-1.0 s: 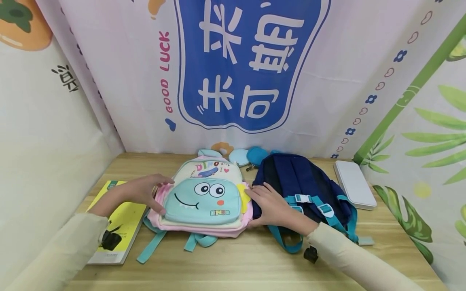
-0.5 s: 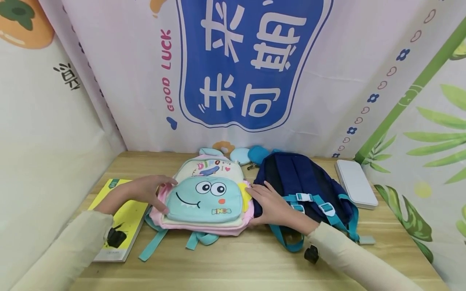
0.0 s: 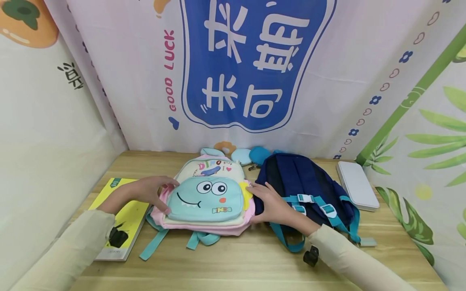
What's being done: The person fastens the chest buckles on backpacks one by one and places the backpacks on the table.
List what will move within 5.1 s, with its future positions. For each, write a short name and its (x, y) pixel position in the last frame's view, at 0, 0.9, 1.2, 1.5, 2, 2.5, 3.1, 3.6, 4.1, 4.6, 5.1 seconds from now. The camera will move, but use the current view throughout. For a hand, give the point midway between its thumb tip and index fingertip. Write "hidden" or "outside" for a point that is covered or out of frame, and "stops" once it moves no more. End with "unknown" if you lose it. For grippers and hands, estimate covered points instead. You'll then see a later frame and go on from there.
pink dinosaur backpack: (205, 195) (206, 192) (206, 192) (206, 191) (209, 189) (210, 189) (214, 188) (216, 188) (220, 185) (225, 183) (229, 180)
left hand: (170, 199) (170, 199) (170, 200) (172, 200) (175, 200) (175, 201) (179, 203) (182, 203) (188, 203) (193, 202) (202, 202)
right hand: (240, 203) (241, 193) (241, 194) (241, 191) (243, 187) (244, 184) (245, 180) (242, 173) (241, 164) (238, 156) (232, 149)

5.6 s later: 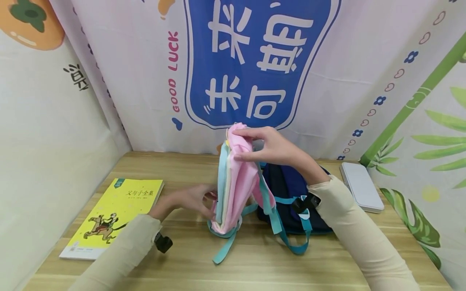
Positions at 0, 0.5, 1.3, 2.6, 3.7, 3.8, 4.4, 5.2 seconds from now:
pink dinosaur backpack: (236, 179) (233, 177) (231, 178) (224, 179) (211, 176) (211, 176) (205, 177) (201, 179)
left hand: (213, 205) (211, 205) (206, 143) (213, 142) (191, 143) (190, 143) (180, 145) (172, 152)
right hand: (230, 146) (222, 146) (221, 146) (217, 146) (233, 184) (232, 188) (222, 201) (219, 205)

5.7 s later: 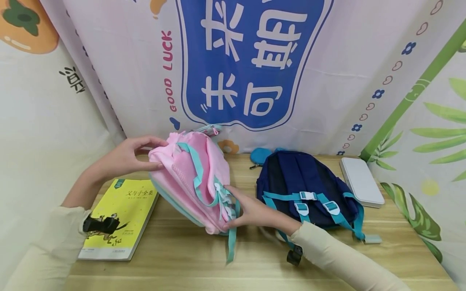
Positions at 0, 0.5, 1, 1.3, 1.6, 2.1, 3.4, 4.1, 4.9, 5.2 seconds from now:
pink dinosaur backpack: (194, 181) (192, 183) (193, 185) (195, 186) (198, 188) (201, 191) (207, 192) stops
left hand: (161, 157) (155, 160) (153, 166) (153, 172) (154, 181) (153, 189) (156, 204) (164, 190) (221, 193) (221, 198)
right hand: (216, 204) (214, 205) (218, 205) (221, 205) (223, 205) (224, 206) (231, 203) unknown

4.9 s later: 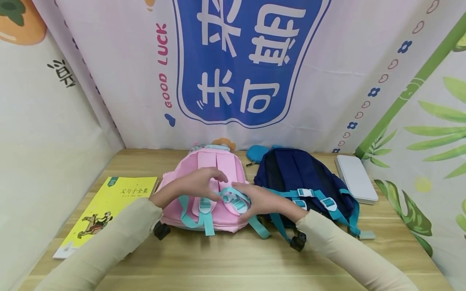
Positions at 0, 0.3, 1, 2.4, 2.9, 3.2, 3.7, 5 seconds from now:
left hand: (217, 191) (218, 196) (215, 197) (196, 195) (194, 195) (194, 195) (193, 195) (197, 195)
right hand: (227, 202) (227, 201) (227, 201) (223, 205) (219, 202) (218, 203) (211, 204) (212, 201)

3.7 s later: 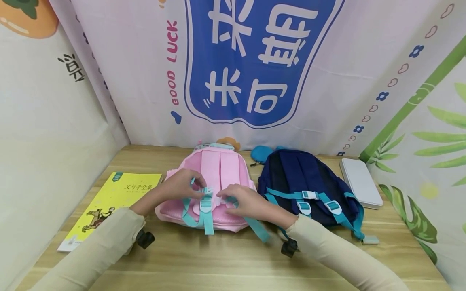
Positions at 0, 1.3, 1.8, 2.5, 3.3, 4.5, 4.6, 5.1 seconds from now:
left hand: (198, 193) (202, 193) (204, 193) (205, 194) (208, 195) stops
right hand: (215, 202) (217, 200) (221, 197) stops

